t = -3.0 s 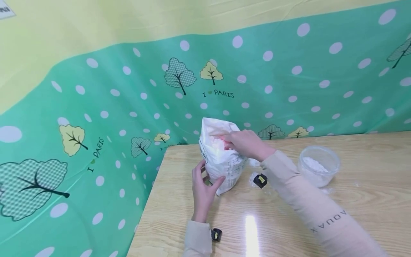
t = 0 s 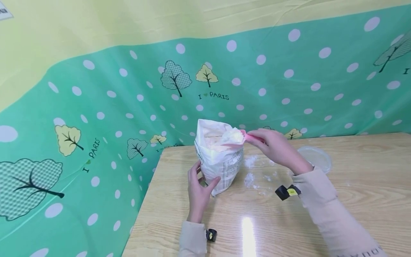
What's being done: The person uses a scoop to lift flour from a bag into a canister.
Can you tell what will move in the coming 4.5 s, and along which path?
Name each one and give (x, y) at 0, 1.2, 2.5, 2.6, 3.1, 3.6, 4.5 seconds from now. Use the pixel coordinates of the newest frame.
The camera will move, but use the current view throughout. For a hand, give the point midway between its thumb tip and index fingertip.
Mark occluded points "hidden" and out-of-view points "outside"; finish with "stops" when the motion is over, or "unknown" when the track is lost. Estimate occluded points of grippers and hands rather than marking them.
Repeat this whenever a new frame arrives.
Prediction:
pink plastic scoop: (239, 138) (256, 142) (280, 146) (282, 146) (289, 147) (294, 147) (309, 149)
right hand: (243, 139) (262, 144) (290, 149) (292, 149) (299, 149) (306, 150) (320, 152)

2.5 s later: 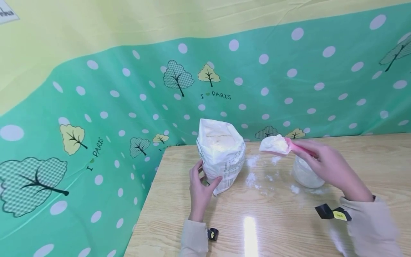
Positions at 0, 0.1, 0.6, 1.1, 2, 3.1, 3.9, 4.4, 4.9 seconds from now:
pink plastic scoop: (282, 146) (284, 146) (292, 147) (297, 147) (312, 149) (325, 157) (330, 159) stops
right hand: (292, 149) (294, 149) (302, 150) (308, 151) (323, 152) (336, 160) (341, 161) stops

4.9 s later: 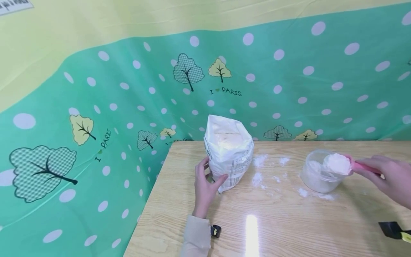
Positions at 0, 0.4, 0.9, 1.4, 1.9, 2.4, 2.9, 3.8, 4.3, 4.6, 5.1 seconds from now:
pink plastic scoop: (345, 165) (345, 165) (343, 166) (343, 165) (342, 163) (343, 163) (342, 155) (321, 142) (307, 136) (297, 134) (282, 133)
right hand: (356, 167) (358, 168) (356, 170) (357, 169) (356, 167) (357, 167) (353, 156) (334, 145) (318, 139) (308, 137) (292, 138)

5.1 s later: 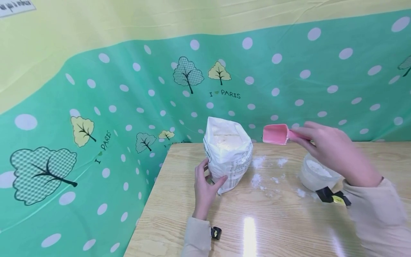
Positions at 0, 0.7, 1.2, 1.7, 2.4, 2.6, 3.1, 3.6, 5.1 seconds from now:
pink plastic scoop: (281, 134) (266, 134) (255, 135) (246, 137) (244, 136) (242, 137) (238, 134) (235, 136) (231, 138)
right hand: (291, 139) (273, 138) (260, 139) (252, 141) (254, 138) (252, 138) (244, 140) (240, 140) (238, 138)

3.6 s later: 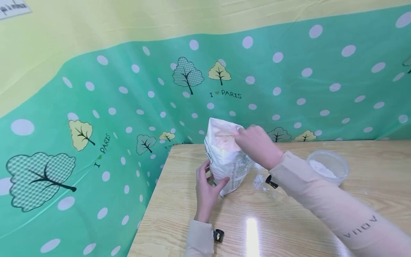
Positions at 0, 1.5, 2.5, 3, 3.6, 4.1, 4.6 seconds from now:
pink plastic scoop: (236, 136) (232, 139) (233, 142) stops
right hand: (242, 141) (239, 139) (240, 145) (238, 147) (235, 148) (233, 149) (232, 148)

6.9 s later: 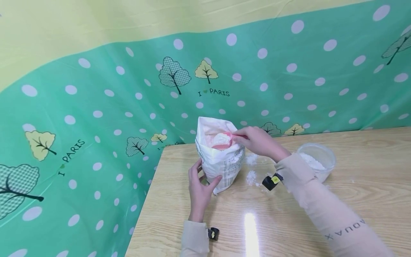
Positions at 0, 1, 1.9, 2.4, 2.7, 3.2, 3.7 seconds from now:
pink plastic scoop: (227, 141) (228, 139) (235, 137) (239, 136) (243, 136) (251, 137) (264, 139)
right hand: (230, 137) (233, 138) (242, 135) (247, 135) (251, 136) (260, 137) (273, 139)

